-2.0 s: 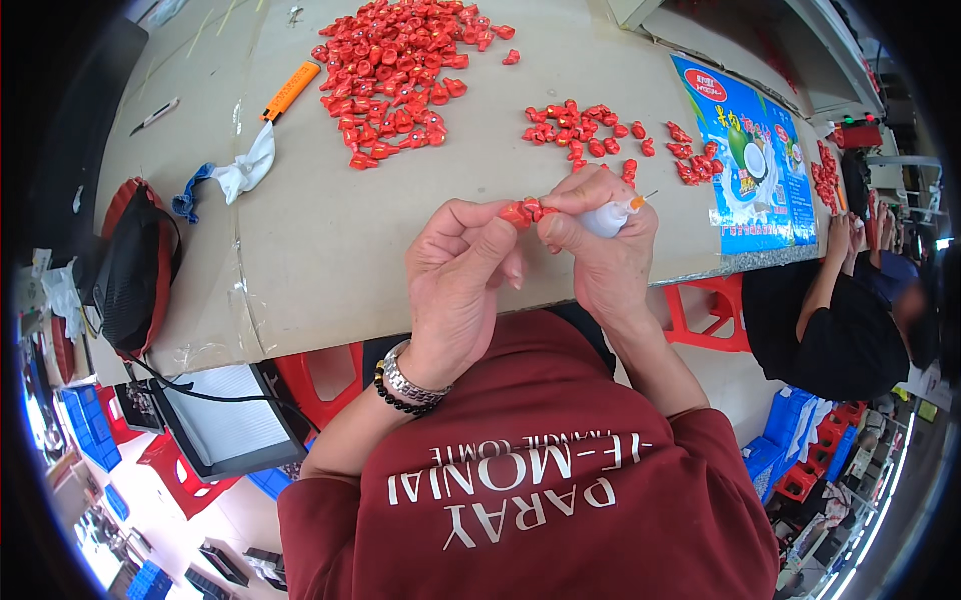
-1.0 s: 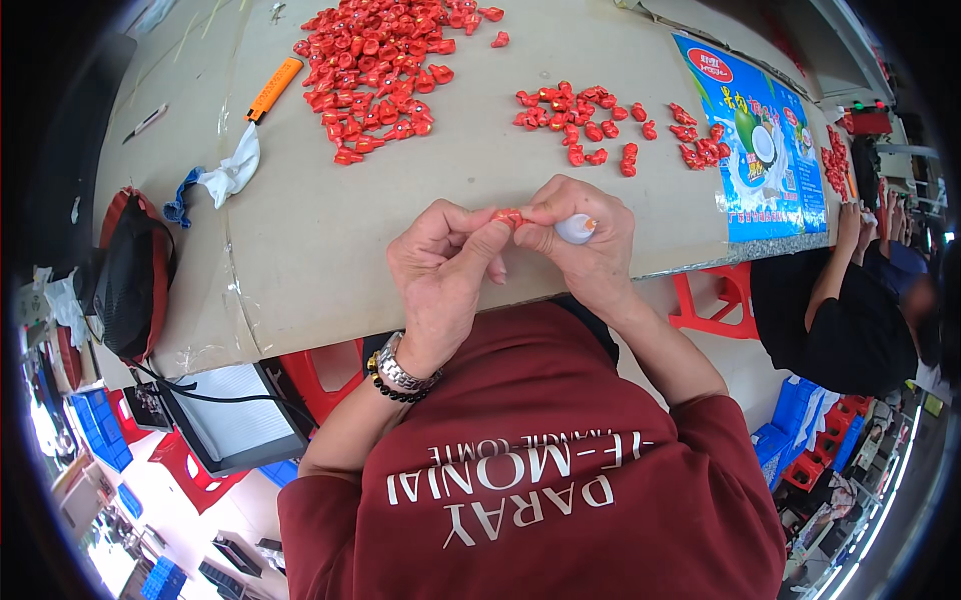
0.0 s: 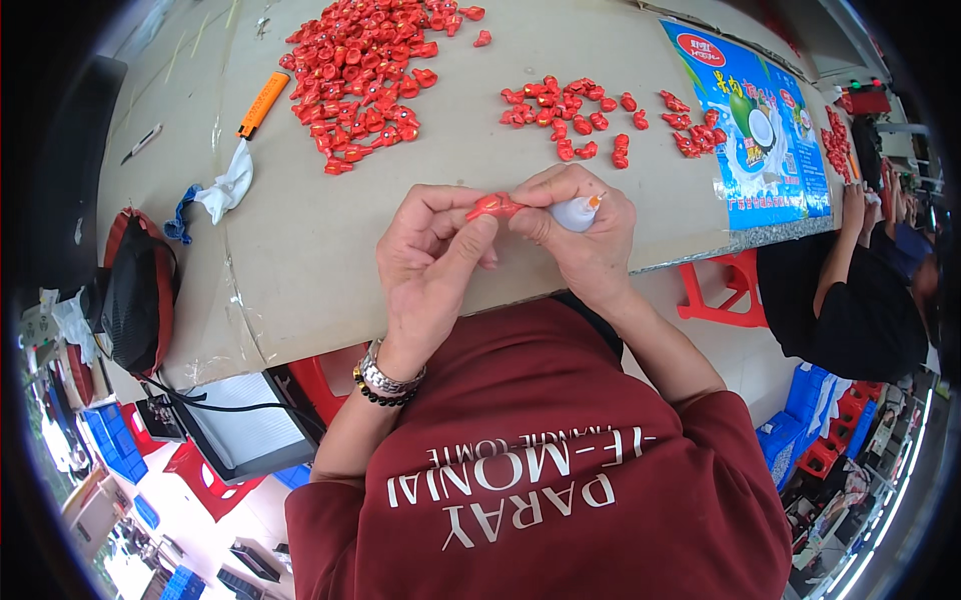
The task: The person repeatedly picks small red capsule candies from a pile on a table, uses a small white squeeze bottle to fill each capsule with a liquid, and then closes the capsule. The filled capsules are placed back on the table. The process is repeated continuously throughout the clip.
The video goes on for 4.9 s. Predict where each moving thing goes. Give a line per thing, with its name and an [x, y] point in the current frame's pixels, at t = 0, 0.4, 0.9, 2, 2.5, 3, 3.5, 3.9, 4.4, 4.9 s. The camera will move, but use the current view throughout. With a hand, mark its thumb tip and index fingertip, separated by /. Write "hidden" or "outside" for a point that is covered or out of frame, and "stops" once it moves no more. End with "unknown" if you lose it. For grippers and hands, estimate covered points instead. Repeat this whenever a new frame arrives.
small white squeeze bottle: [575, 213] [570, 229] [565, 226] [587, 219] [719, 175] [743, 193] [694, 188] [667, 186] [662, 178] [619, 159]
red two-part capsule: [493, 206] [496, 217] [496, 218] [505, 215] [669, 163] [666, 148] stops
red tapered capsule half: hidden hidden hidden hidden hidden hidden hidden hidden [400, 137] [428, 156]
left hand: [484, 217]/[478, 196] [480, 229]/[483, 214] [479, 225]/[481, 214] [493, 224]/[488, 205] [414, 160]/[407, 142] [463, 124]/[457, 116] [416, 148]/[409, 124] [450, 162]/[451, 142] [399, 149]/[388, 133] [452, 155]/[432, 138]
right hand: [508, 220]/[521, 202] [502, 236]/[520, 218] [498, 236]/[514, 218] [534, 212]/[543, 197] [685, 167]/[689, 159] [699, 176]/[710, 152] [645, 175]/[649, 144] [610, 177]/[613, 145] [602, 174]/[610, 137] [595, 178]/[616, 120]

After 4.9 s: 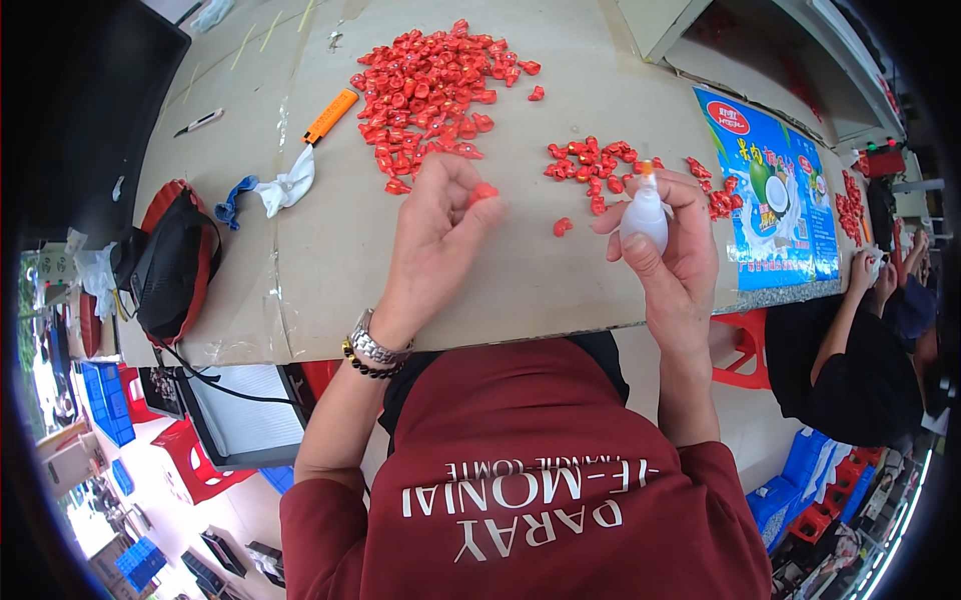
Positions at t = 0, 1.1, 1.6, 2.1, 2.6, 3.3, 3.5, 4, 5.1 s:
small white squeeze bottle: [644, 219] [622, 270] [603, 276] [600, 275] [598, 277] [603, 288] [603, 289] [606, 280] [622, 279]
red tapered capsule half: [482, 195] [507, 247] [512, 252] [512, 252] [514, 253] [505, 248] stops
left hand: [503, 198]/[487, 180] [483, 244]/[514, 233] [495, 252]/[520, 240] [494, 254]/[518, 240] [493, 251]/[524, 241] [493, 252]/[498, 229] [494, 255]/[495, 229] [498, 250]/[510, 230] [494, 243]/[503, 228]
right hand: [623, 234]/[645, 185] [615, 289]/[649, 257] [585, 298]/[615, 276] [582, 296]/[612, 277] [587, 298]/[610, 279] [588, 312]/[619, 294] [588, 312]/[620, 295] [591, 300]/[624, 285] [607, 302]/[644, 278]

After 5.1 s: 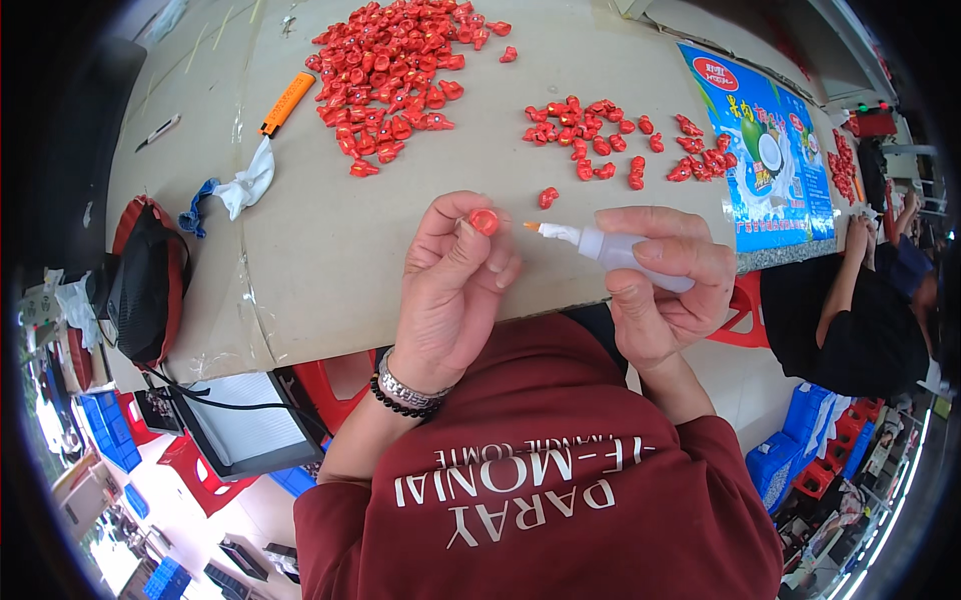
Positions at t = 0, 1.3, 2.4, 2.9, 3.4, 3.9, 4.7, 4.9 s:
small white squeeze bottle: [620, 252] [674, 180] [609, 210] [579, 216] [601, 246] [591, 263] [567, 260] [566, 261]
red tapered capsule half: [483, 222] [465, 219] [470, 229] [486, 231] [500, 238] [504, 243] stops
small red capsule cap: [548, 196] [548, 196] [547, 206] [512, 230] [522, 232] [517, 244] [509, 249] [511, 249]
left hand: [472, 221]/[481, 202] [452, 222]/[463, 205] [450, 231]/[471, 213] [465, 233]/[487, 216] [484, 242]/[495, 228] [494, 253]/[496, 241] [498, 254]/[490, 256] [500, 254]/[489, 258]
right hand: [605, 280]/[646, 251] [645, 197]/[675, 151] [555, 209]/[563, 195] [527, 231]/[521, 211] [542, 239]/[542, 226] [533, 256]/[541, 242] [512, 265]/[531, 251] [510, 264]/[530, 253]

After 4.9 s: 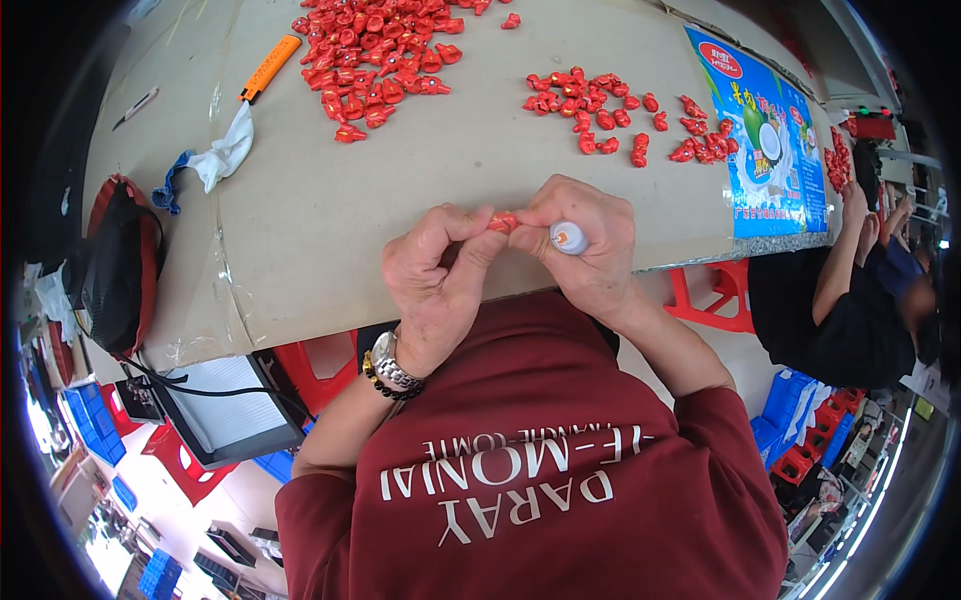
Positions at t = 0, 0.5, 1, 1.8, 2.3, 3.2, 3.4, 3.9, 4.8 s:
small white squeeze bottle: [568, 237] [581, 210] [595, 234] [594, 214] [590, 223] [701, 189] [737, 185] [765, 183] [631, 210]
red tapered capsule half: [499, 223] [491, 199] [508, 224] [520, 224] [520, 231] [634, 183] [691, 177] [701, 176] [725, 171]
small red capsule cap: [510, 222] [511, 204] [529, 223] [537, 224] [533, 226] [654, 180] [704, 179] [713, 177] [734, 172]
red tapered capsule half: [434, 85] [434, 85] [434, 85] [434, 85] [434, 85] [434, 85] [434, 85] [453, 117] [499, 195]
left hand: [496, 227]/[484, 231] [476, 203]/[481, 204] [499, 232]/[492, 214] [503, 222]/[501, 217] [497, 224]/[504, 231] [507, 188]/[473, 149] [458, 109]/[431, 83] [444, 84]/[445, 91] [474, 190]/[505, 184]
right hand: [507, 239]/[529, 227] [515, 218]/[532, 195] [531, 225]/[543, 210] [527, 226]/[543, 207] [521, 233]/[545, 220] [654, 180]/[659, 173] [705, 176]/[707, 171] [736, 171]/[741, 159] [620, 231]/[655, 204]

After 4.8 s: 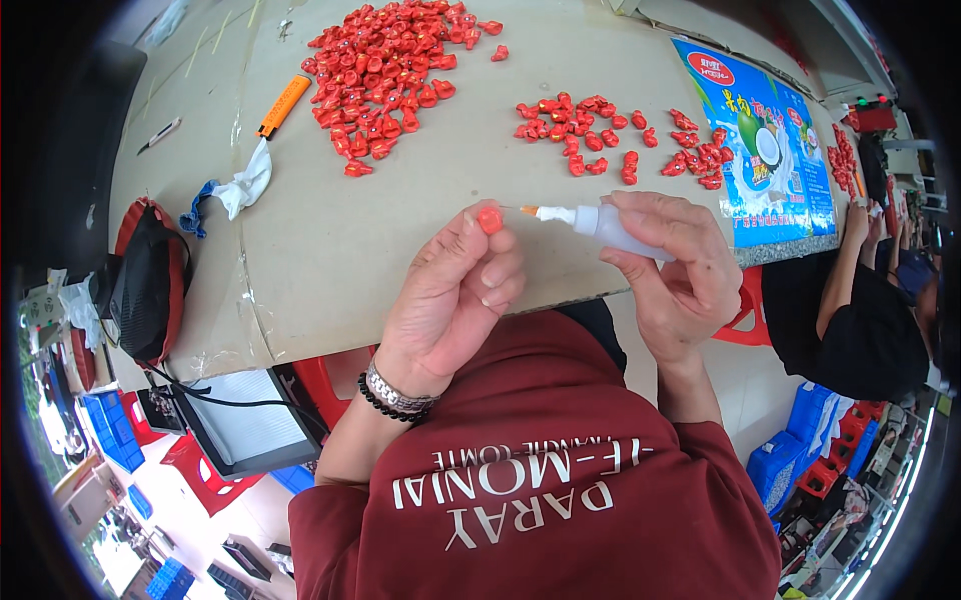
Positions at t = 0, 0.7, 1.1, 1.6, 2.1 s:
small white squeeze bottle: [613, 226] [585, 237] stops
right hand: [605, 247]/[632, 218] [601, 250]/[600, 233] [588, 247]/[605, 230] unknown

